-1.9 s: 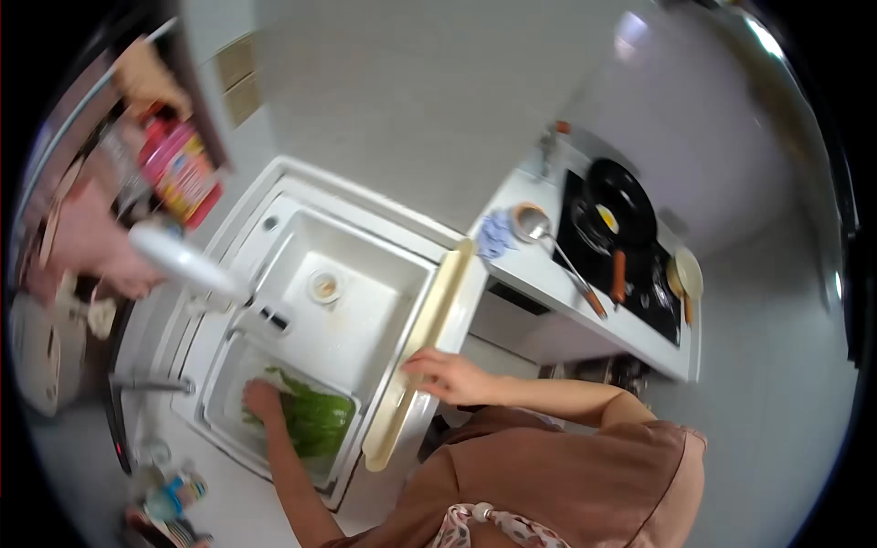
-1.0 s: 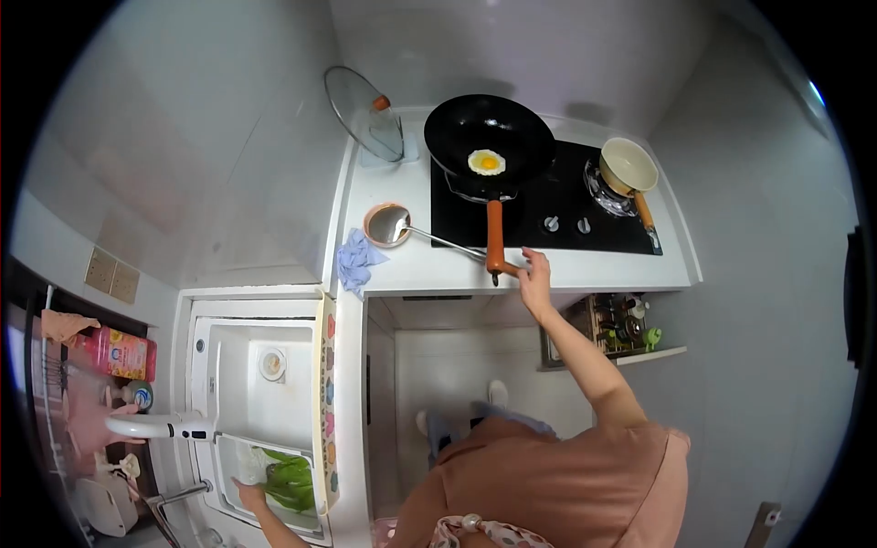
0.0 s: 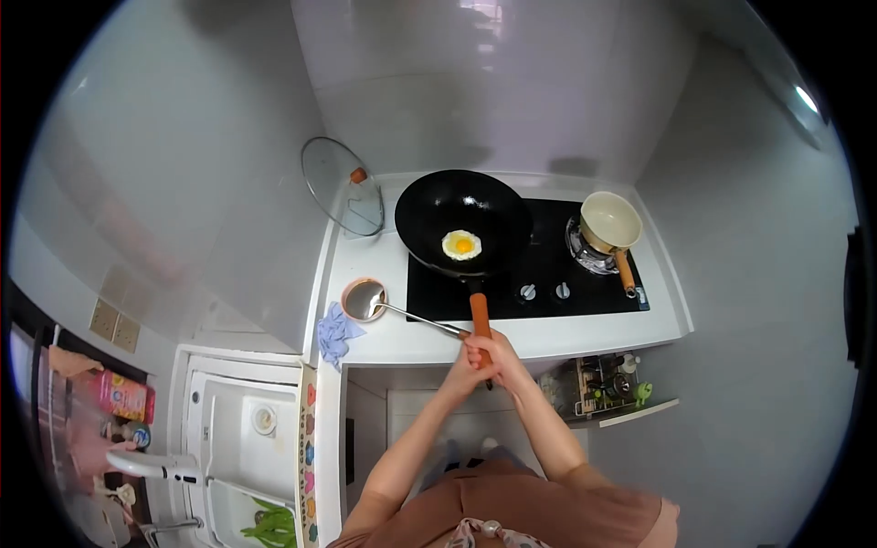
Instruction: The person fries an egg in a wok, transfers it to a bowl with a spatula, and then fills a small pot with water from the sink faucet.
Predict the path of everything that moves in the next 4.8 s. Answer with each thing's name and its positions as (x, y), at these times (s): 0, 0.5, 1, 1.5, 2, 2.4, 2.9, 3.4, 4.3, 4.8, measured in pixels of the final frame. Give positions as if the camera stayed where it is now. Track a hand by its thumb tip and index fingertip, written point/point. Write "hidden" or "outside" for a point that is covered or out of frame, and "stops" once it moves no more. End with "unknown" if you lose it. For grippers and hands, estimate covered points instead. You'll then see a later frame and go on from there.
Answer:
black wok with wooden handle: (463, 222) (455, 202) (459, 217) (462, 217) (452, 187) (481, 217) (459, 216) (466, 216) (456, 212) (469, 226)
fried egg: (462, 245) (452, 225) (461, 239) (462, 239) (464, 191) (462, 247) (452, 216) (483, 249) (474, 239) (443, 251)
left hand: (500, 366)/(482, 334) (492, 353)/(475, 315) (496, 357)/(486, 327) (504, 360)/(492, 328) (508, 336)/(489, 303) (537, 372)/(517, 336) (524, 368)/(504, 334) (528, 363)/(507, 330) (522, 358)/(498, 322) (533, 377)/(513, 343)
right hand: (470, 337)/(473, 340) (459, 318)/(465, 322) (466, 326)/(473, 331) (474, 328)/(480, 336) (473, 304)/(479, 312) (503, 337)/(510, 344) (489, 338)/(498, 344) (495, 333)/(504, 343) (486, 330)/(495, 337) (502, 347)/(506, 349)

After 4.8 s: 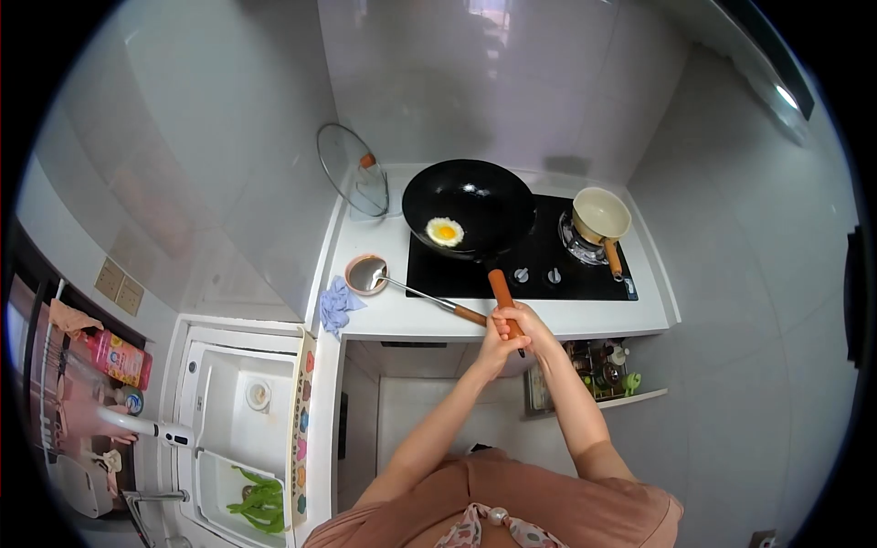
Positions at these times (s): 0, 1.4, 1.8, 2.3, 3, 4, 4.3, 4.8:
black wok with wooden handle: (469, 208) (460, 202) (473, 199) (451, 216) (441, 211) (458, 205) (445, 192) (448, 210)
fried egg: (444, 232) (449, 191) (492, 234) (413, 222) (428, 197) (422, 224) (469, 220) (412, 230)
left hand: (525, 341)/(507, 310) (514, 329)/(495, 298) (512, 317)/(496, 291) (515, 347)/(492, 313) (507, 338)/(487, 308) (507, 334)/(491, 303) (490, 312)/(475, 283) (505, 344)/(484, 307)
right hand: (497, 310)/(500, 313) (486, 300)/(488, 304) (487, 289)/(489, 296) (486, 318)/(489, 322) (476, 309)/(479, 312) (481, 304)/(484, 307) (465, 284)/(467, 288) (477, 313)/(479, 315)

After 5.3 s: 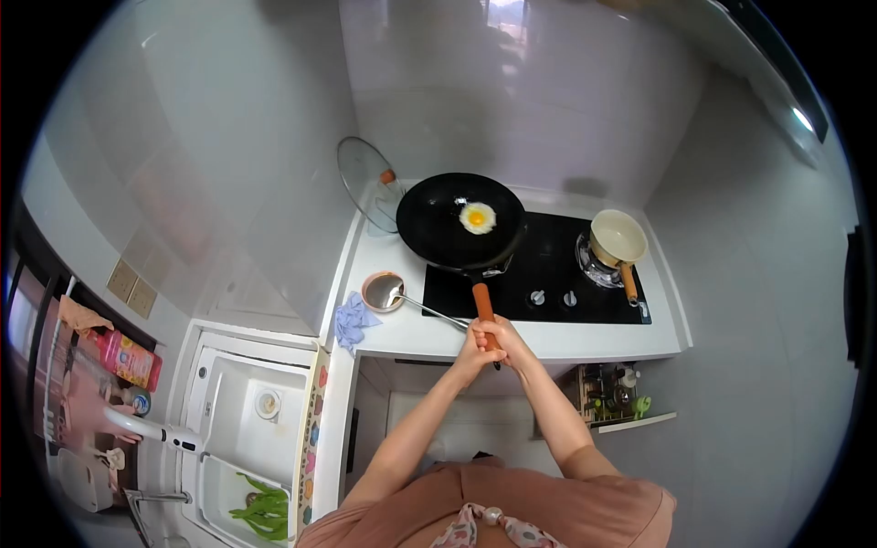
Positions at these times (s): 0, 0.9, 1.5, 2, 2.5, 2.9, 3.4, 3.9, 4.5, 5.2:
black wok with wooden handle: (460, 222) (455, 223) (455, 224) (491, 218) (480, 229) (488, 213) (483, 222) (482, 213) (485, 213) (494, 216)
fried egg: (477, 218) (447, 220) (479, 230) (479, 250) (458, 227) (516, 241) (443, 242) (497, 218) (479, 239) (479, 239)
left hand: (503, 354)/(489, 320) (517, 362)/(489, 321) (502, 350)/(485, 315) (516, 338)/(507, 309) (521, 369)/(499, 325) (515, 335)/(503, 302) (522, 353)/(505, 312) (510, 344)/(495, 306) (510, 336)/(511, 324) (508, 332)/(513, 328)
right hand: (479, 323)/(479, 327) (485, 330)/(486, 332) (475, 319)/(478, 323) (496, 308)/(498, 315) (496, 331)/(497, 333) (495, 305)/(496, 310) (498, 319)/(499, 322) (489, 307)/(489, 312) (540, 304)/(540, 292) (537, 299)/(541, 297)

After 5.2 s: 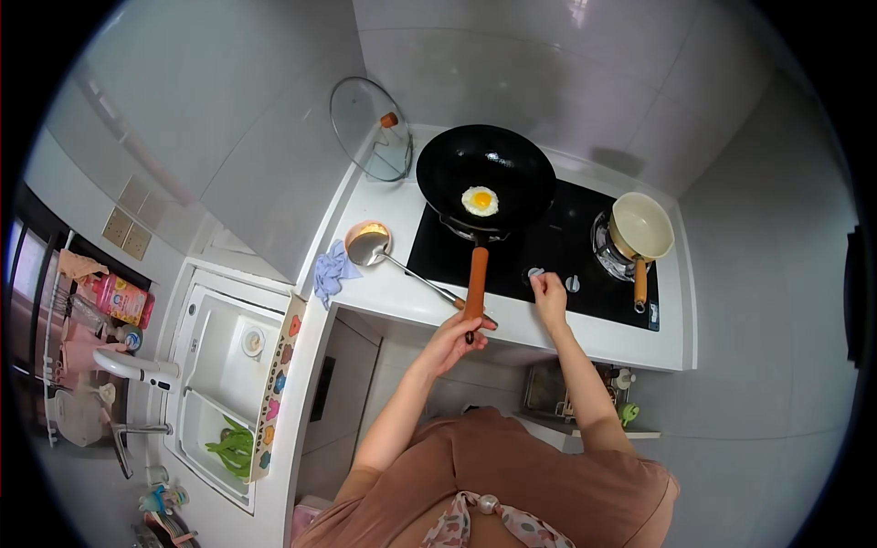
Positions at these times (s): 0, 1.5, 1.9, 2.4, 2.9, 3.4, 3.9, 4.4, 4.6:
black wok with wooden handle: (485, 179) (458, 179) (474, 157) (466, 182) (446, 163) (474, 170) (460, 182) (460, 160) (463, 181)
fried egg: (480, 201) (445, 166) (513, 192) (427, 196) (471, 150) (506, 215) (420, 181) (489, 152) (433, 163)
left hand: (477, 319)/(487, 312) (499, 352)/(482, 292) (506, 298)/(491, 257) (519, 360)/(502, 302) (500, 330)/(481, 277) (510, 328)/(496, 279) (517, 361)/(496, 303) (493, 313)/(479, 265) (507, 349)/(491, 296)
right hand: (531, 279)/(536, 278) (474, 305)/(476, 307) (479, 266)/(482, 270) (492, 318)/(495, 319) (471, 293)/(474, 292) (484, 290)/(489, 292) (488, 315)/(490, 318) (468, 279)/(471, 283) (482, 308)/(484, 309)

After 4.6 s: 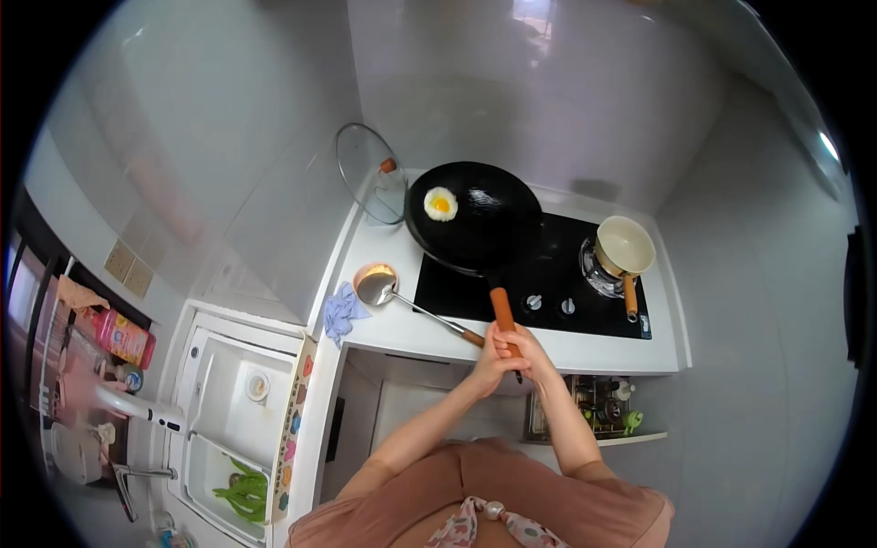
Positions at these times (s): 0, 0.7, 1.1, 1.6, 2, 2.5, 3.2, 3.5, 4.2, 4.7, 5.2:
fried egg: (440, 204) (458, 207) (507, 230) (474, 245) (466, 216) (472, 238) (478, 232) stops
metal spatula with wooden handle: (426, 312) (426, 312) (426, 312) (426, 312) (426, 312) (426, 312) (426, 312) (426, 311) (455, 244) (523, 237) (508, 246)
left hand: (524, 365)/(501, 321) (529, 375)/(506, 328) (509, 343)/(492, 303) (525, 350)/(510, 309) (518, 372)/(497, 326) (502, 341)/(488, 305) (491, 344)/(472, 313) (442, 379)/(443, 355) (426, 364)/(432, 360) (493, 328)/(495, 334) (490, 330)/(492, 331)
right hand: (498, 330)/(500, 331) (504, 341)/(505, 341) (485, 312)/(486, 313) (503, 320)/(505, 322) (490, 340)/(489, 340) (479, 312)/(482, 314) (505, 307)/(486, 316) (482, 344)/(484, 333) (538, 310)/(546, 310) (571, 229)/(584, 232) (550, 263)/(559, 266)

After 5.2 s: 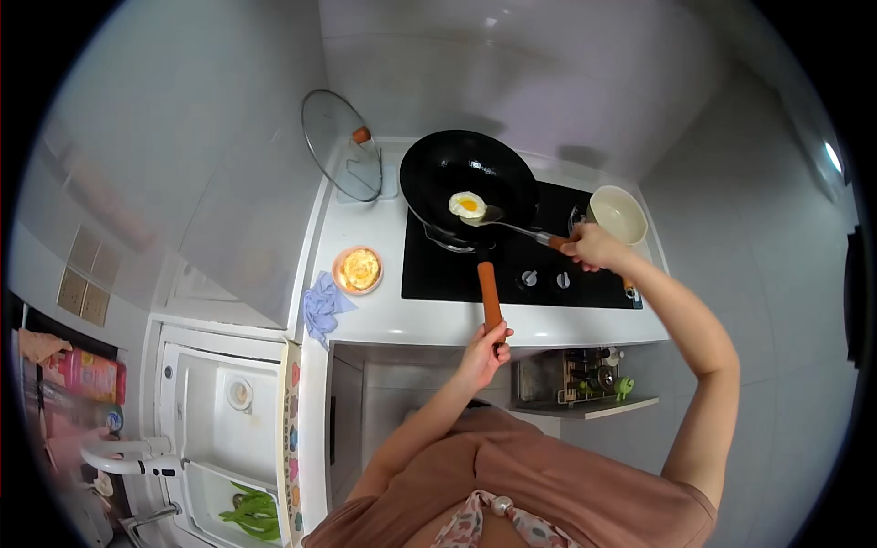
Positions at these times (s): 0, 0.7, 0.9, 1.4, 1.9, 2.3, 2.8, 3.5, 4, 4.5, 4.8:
fried egg: (467, 205) (440, 150) (456, 159) (466, 218) (468, 213) stops
metal spatula with wooden handle: (523, 232) (484, 193) (504, 210) (519, 242) (551, 224) (540, 227) (513, 232) (523, 222) (558, 217) (566, 234) (579, 254)
left hand: (502, 323)/(502, 322) (482, 325)/(483, 328) (475, 325)/(482, 326) (454, 324)/(468, 323) (454, 338)/(458, 341) (453, 338)/(459, 342) (454, 339)/(459, 341) (444, 340)/(459, 343) (388, 376)/(399, 366) (468, 384)/(478, 371) (482, 418)/(487, 405)
right hand: (564, 248)/(572, 250) (511, 230)/(520, 231) (537, 259)/(542, 255) (579, 293)/(575, 273) (612, 288)/(607, 266) (613, 271)/(603, 256) (570, 258)/(556, 243) (590, 272)/(579, 254) (571, 283)/(574, 293) (582, 312)/(579, 324) (604, 319)/(602, 327)

